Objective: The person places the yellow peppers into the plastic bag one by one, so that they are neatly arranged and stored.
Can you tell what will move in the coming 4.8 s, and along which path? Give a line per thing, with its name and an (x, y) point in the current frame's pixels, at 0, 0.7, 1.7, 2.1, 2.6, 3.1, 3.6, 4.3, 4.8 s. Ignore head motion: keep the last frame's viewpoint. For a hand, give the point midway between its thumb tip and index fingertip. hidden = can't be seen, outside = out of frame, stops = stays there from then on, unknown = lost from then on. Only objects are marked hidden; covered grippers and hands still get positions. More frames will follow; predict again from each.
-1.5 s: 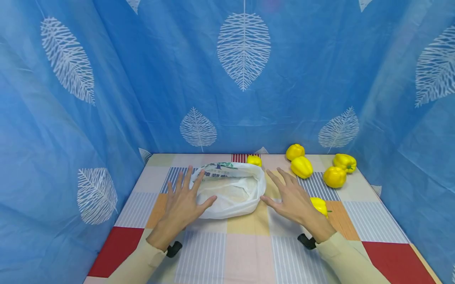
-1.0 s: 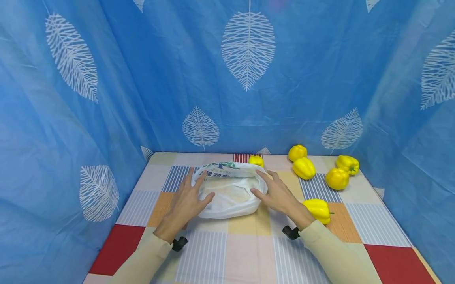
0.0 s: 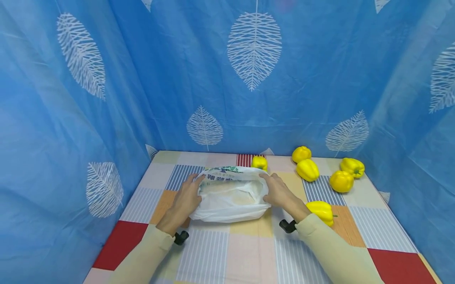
white plastic bag: (231, 194) (235, 200) (236, 203) (236, 203) (238, 204) stops
yellow bell pepper: (320, 214) (320, 214) (320, 214) (320, 214) (320, 214) (318, 212) (316, 209) (300, 187) (276, 176)
left hand: (201, 187) (201, 193) (203, 194) stops
right hand: (265, 187) (271, 196) (283, 191) (307, 197) (319, 209) (321, 213) (319, 208) (305, 186) (281, 175)

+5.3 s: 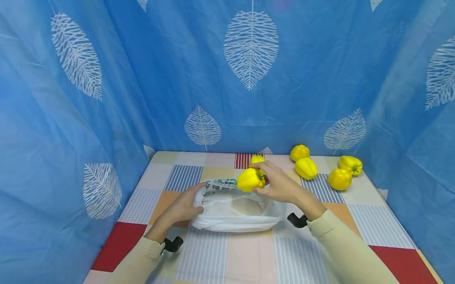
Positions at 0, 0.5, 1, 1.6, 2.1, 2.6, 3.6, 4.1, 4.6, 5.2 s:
yellow bell pepper: (252, 180) (231, 190) (223, 194) (218, 193) stops
yellow bell pepper: (257, 160) (257, 160) (257, 160) (257, 160) (257, 160) (257, 160) (257, 160) (258, 166) (263, 165) (268, 166)
right hand: (254, 179) (231, 190) (222, 195) (217, 195) (219, 193) (227, 183) (254, 158) (255, 163) (260, 166) (269, 164)

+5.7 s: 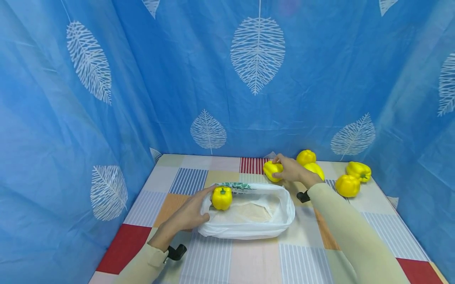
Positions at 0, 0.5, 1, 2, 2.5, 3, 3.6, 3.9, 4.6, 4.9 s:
yellow bell pepper: (273, 171) (274, 170) (277, 167) (276, 165) (276, 166) (273, 166) (268, 170) (265, 172) (261, 176) (261, 179)
right hand: (275, 169) (276, 169) (278, 166) (278, 164) (277, 165) (275, 166) (268, 168) (265, 170) (261, 175) (262, 179)

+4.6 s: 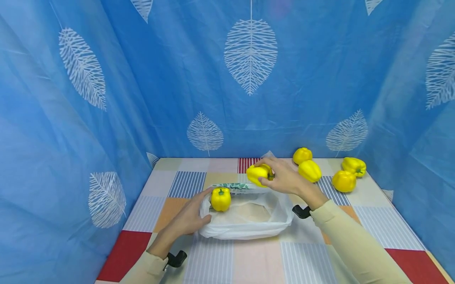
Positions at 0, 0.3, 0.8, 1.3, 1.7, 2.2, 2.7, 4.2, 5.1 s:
yellow bell pepper: (259, 175) (260, 178) (254, 182) (250, 187) (248, 191) (245, 197) stops
right hand: (259, 174) (260, 178) (254, 183) (252, 185) (249, 191) (245, 197) (242, 198) (248, 190) (281, 167)

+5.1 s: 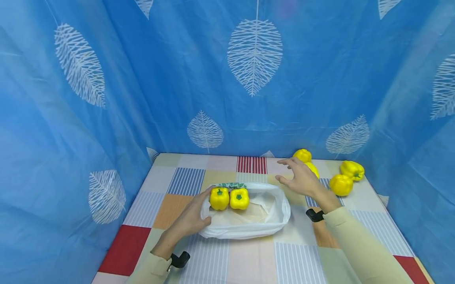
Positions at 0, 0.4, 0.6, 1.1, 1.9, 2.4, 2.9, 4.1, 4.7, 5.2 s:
yellow bell pepper: (312, 170) (312, 170) (312, 170) (305, 169) (305, 170) (304, 171) (303, 171) (300, 175) (291, 179) (287, 182)
right hand: (279, 170) (293, 167) (298, 166) (303, 166) (305, 168) (304, 168) (304, 169) (301, 171) (294, 175) (290, 177)

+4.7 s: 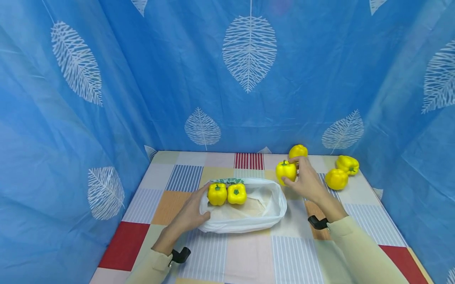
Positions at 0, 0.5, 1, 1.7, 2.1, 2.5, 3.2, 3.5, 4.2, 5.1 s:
yellow bell pepper: (287, 173) (282, 175) (272, 180) (261, 192) (255, 194) stops
right hand: (290, 170) (285, 171) (274, 177) (262, 191) (256, 194) (256, 193) (256, 192) (256, 191) (256, 190) (259, 183)

